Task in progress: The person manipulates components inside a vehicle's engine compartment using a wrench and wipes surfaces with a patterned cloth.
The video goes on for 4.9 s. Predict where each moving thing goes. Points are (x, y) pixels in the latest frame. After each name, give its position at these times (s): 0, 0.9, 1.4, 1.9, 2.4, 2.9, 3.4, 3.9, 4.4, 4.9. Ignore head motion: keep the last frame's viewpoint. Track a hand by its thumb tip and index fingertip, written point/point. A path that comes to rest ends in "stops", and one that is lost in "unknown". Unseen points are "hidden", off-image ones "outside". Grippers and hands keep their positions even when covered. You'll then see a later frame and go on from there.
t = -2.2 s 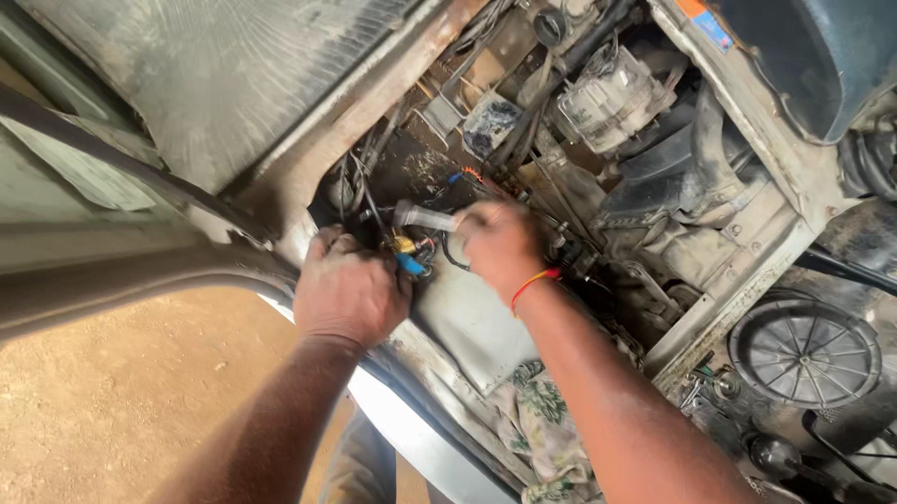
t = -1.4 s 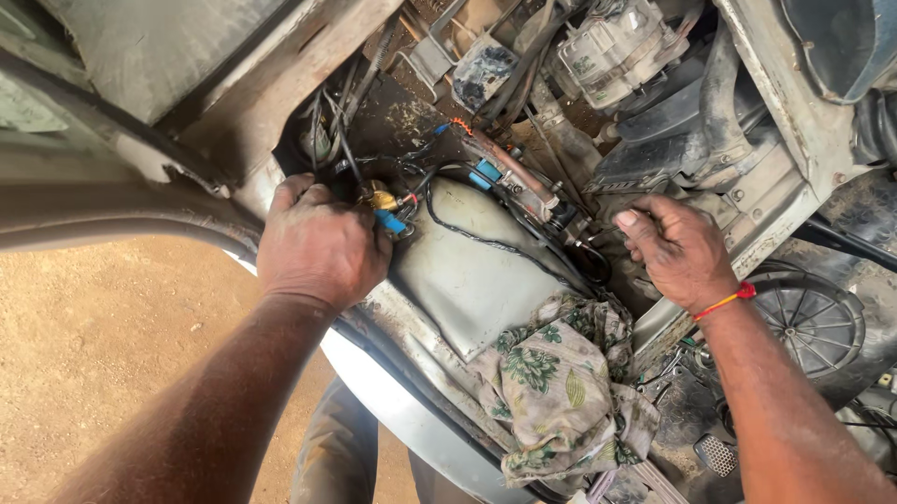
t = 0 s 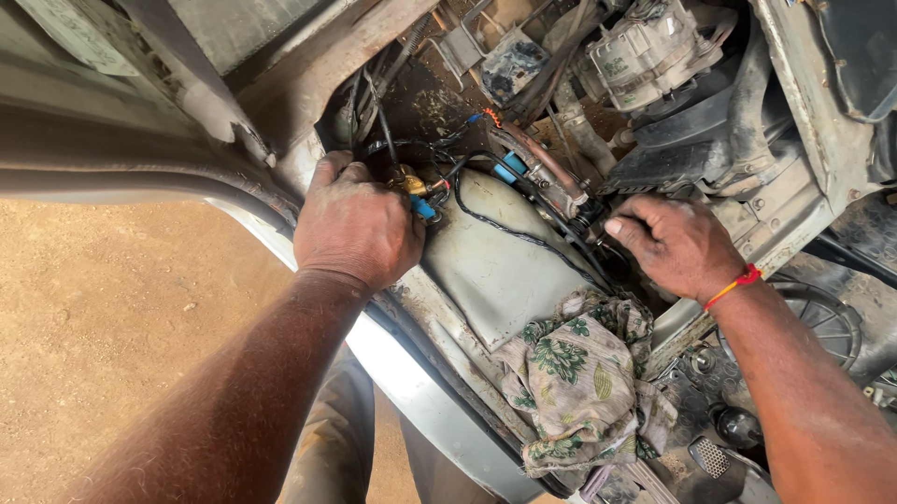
small steel wrench: hidden (633, 215) (630, 227) (627, 240) (636, 243) hidden hidden hidden hidden hidden
left hand: (415, 219)/(379, 232) (414, 221)/(380, 230) (415, 218)/(384, 227) (418, 217)/(381, 230) (418, 224)/(382, 228) (419, 203)/(386, 209) (412, 198)/(393, 186) (418, 198)/(397, 192) (414, 201)/(391, 191) (417, 207)/(397, 187)
right hand: (610, 222)/(621, 219) (614, 222)/(624, 206) (609, 251)/(613, 238) (617, 237)/(623, 223) (618, 235)/(625, 222) (614, 270)/(609, 253) (589, 292)/(596, 269) (600, 300)/(612, 286) (614, 314)/(621, 290) (663, 384)/(655, 380)

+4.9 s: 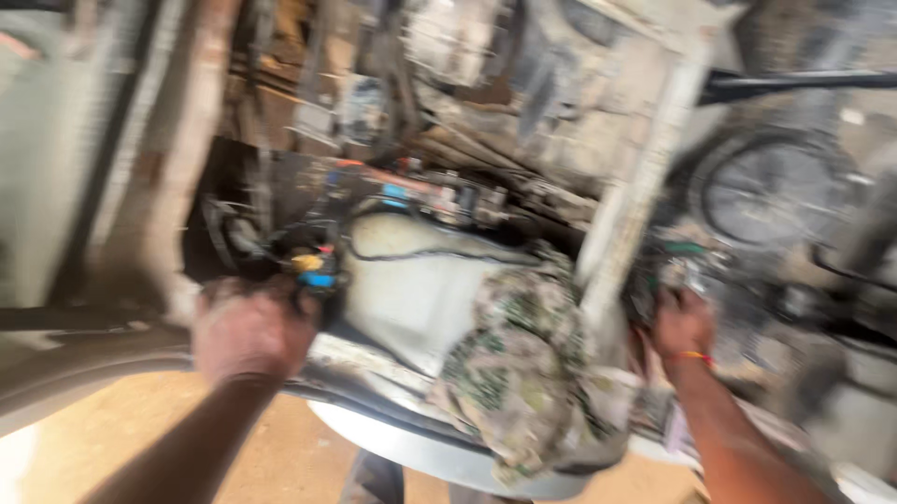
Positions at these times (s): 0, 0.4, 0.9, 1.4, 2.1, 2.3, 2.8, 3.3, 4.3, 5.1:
steel combination wrench: hidden hidden (689, 284) (668, 305) (585, 281) (562, 226) (492, 198) (445, 192) (479, 195) hidden
left hand: (309, 297)/(292, 288) (306, 295)/(292, 295) (309, 294)/(293, 288) (305, 296)/(290, 296) (305, 292)/(291, 290) (303, 292)/(287, 294) (300, 292)/(286, 301) (298, 291)/(283, 299) (292, 279)/(265, 268) (552, 128)/(518, 107)
right hand: (663, 289)/(657, 289) (630, 310)/(650, 299) (673, 295)/(678, 298) (673, 311)/(683, 292) (602, 294)/(586, 273) (580, 240)/(578, 228) (499, 198)/(505, 193) (482, 208)/(486, 199) (452, 184)/(474, 154) (507, 186)/(518, 161)

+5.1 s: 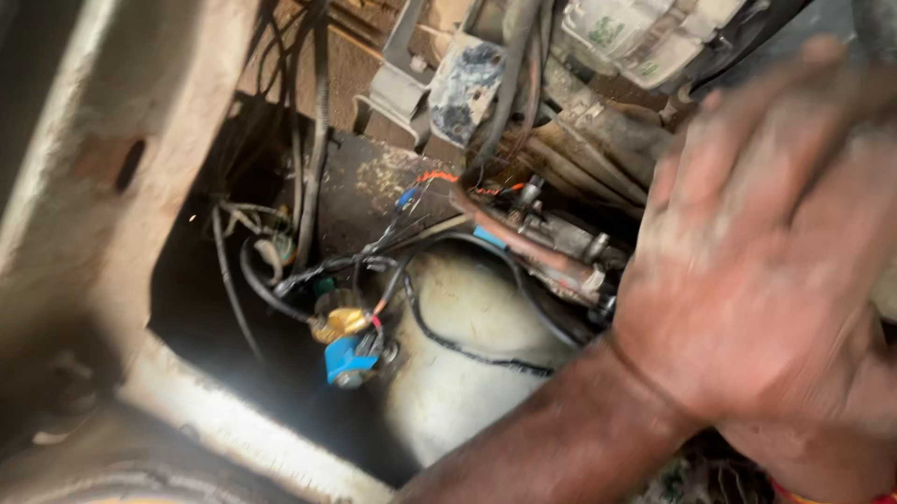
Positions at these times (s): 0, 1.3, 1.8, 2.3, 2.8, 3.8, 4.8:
left hand: (888, 243)/(788, 170) (731, 127)/(751, 135) (693, 249)/(707, 246) (650, 333)/(686, 304) (670, 295)/(716, 267) (834, 72)/(821, 37) (701, 245)/(667, 246)
right hand: (695, 288)/(714, 241) (681, 474)/(708, 470) (683, 476)/(711, 478) (681, 479)/(707, 480) (682, 471)/(710, 473) (667, 468)/(700, 461) (682, 465)/(718, 476)

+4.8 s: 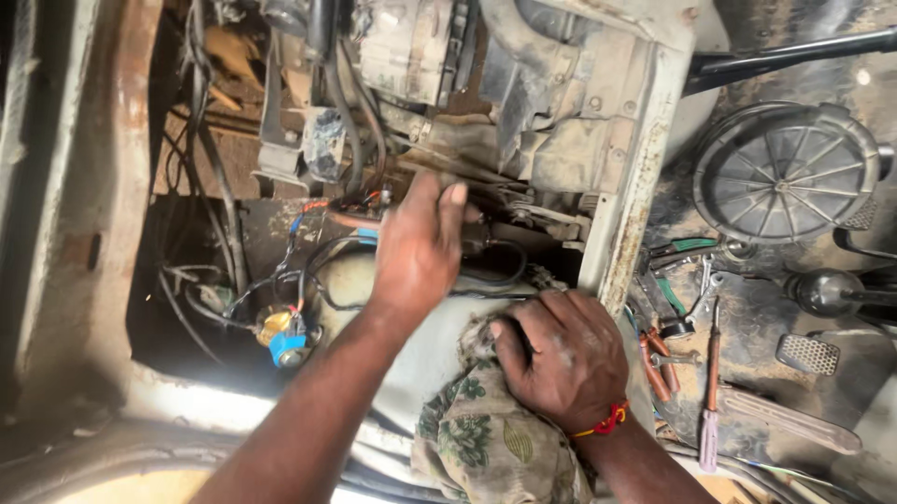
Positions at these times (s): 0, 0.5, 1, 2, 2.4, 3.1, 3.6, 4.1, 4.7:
steel combination wrench: hidden hidden hidden (479, 199) (479, 220) hidden hidden hidden (475, 217)
left hand: (458, 182)/(451, 191) (453, 233)/(453, 234) (454, 161)/(439, 149) (471, 15)/(465, 20) (495, 139)/(476, 134) (450, 211)/(444, 204) (455, 216)/(449, 213) (460, 192)/(459, 173) (476, 135)/(484, 142)

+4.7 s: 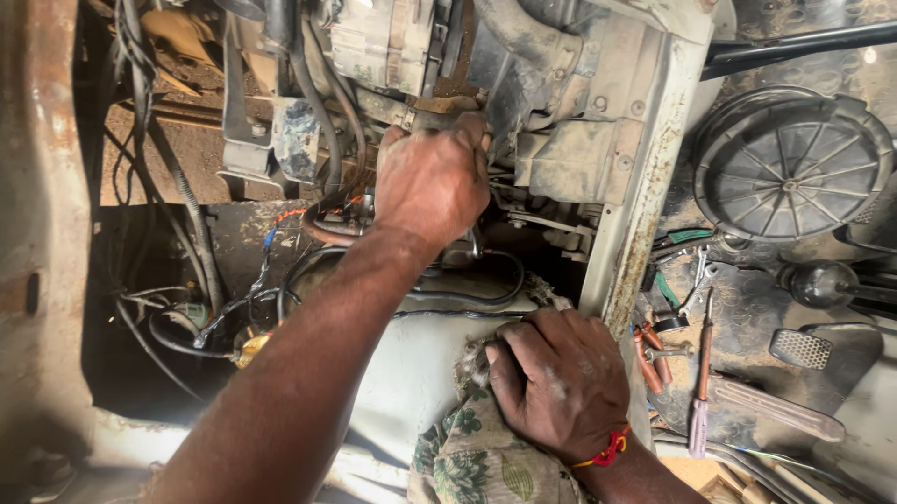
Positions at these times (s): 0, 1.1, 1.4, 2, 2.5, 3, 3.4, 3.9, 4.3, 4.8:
steel combination wrench: (472, 232) hidden hidden hidden hidden hidden (478, 222) (455, 197) hidden hidden
left hand: (472, 143)/(480, 149) (455, 176)/(451, 179) (426, 196)/(428, 194) (441, 230)/(437, 219) (445, 211)/(439, 214) (463, 182)/(458, 174) (480, 138)/(488, 137) (457, 106)/(461, 106) (449, 196)/(441, 196) (431, 225)/(425, 217)

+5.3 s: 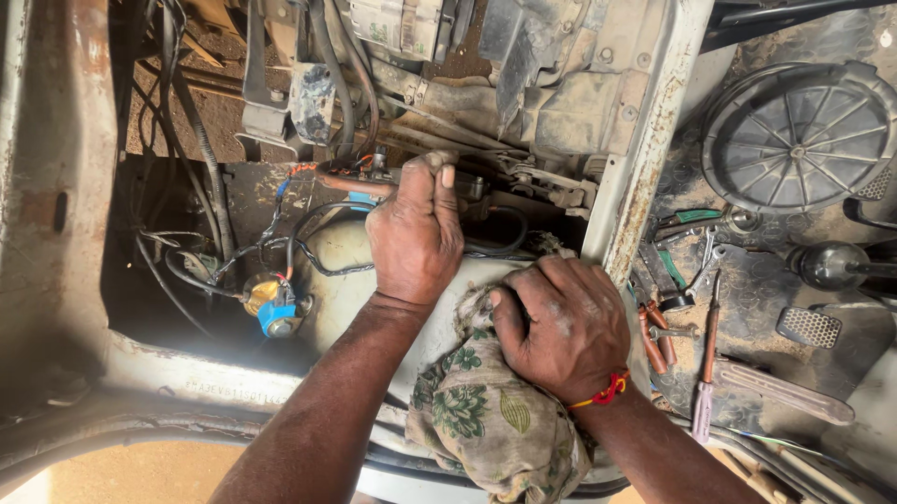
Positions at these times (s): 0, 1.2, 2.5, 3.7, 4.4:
leaf-patterned cloth: (493, 410) (493, 410) (493, 410) (493, 410) (536, 256)
left hand: (446, 170)/(440, 162) (477, 106)/(468, 111) (484, 74)/(483, 65) (335, 401)/(314, 363) (324, 354)/(315, 341)
right hand: (496, 293)/(518, 290) (498, 288)/(518, 285) (498, 293)/(516, 287) (670, 359)/(719, 321) (522, 208)/(530, 201)

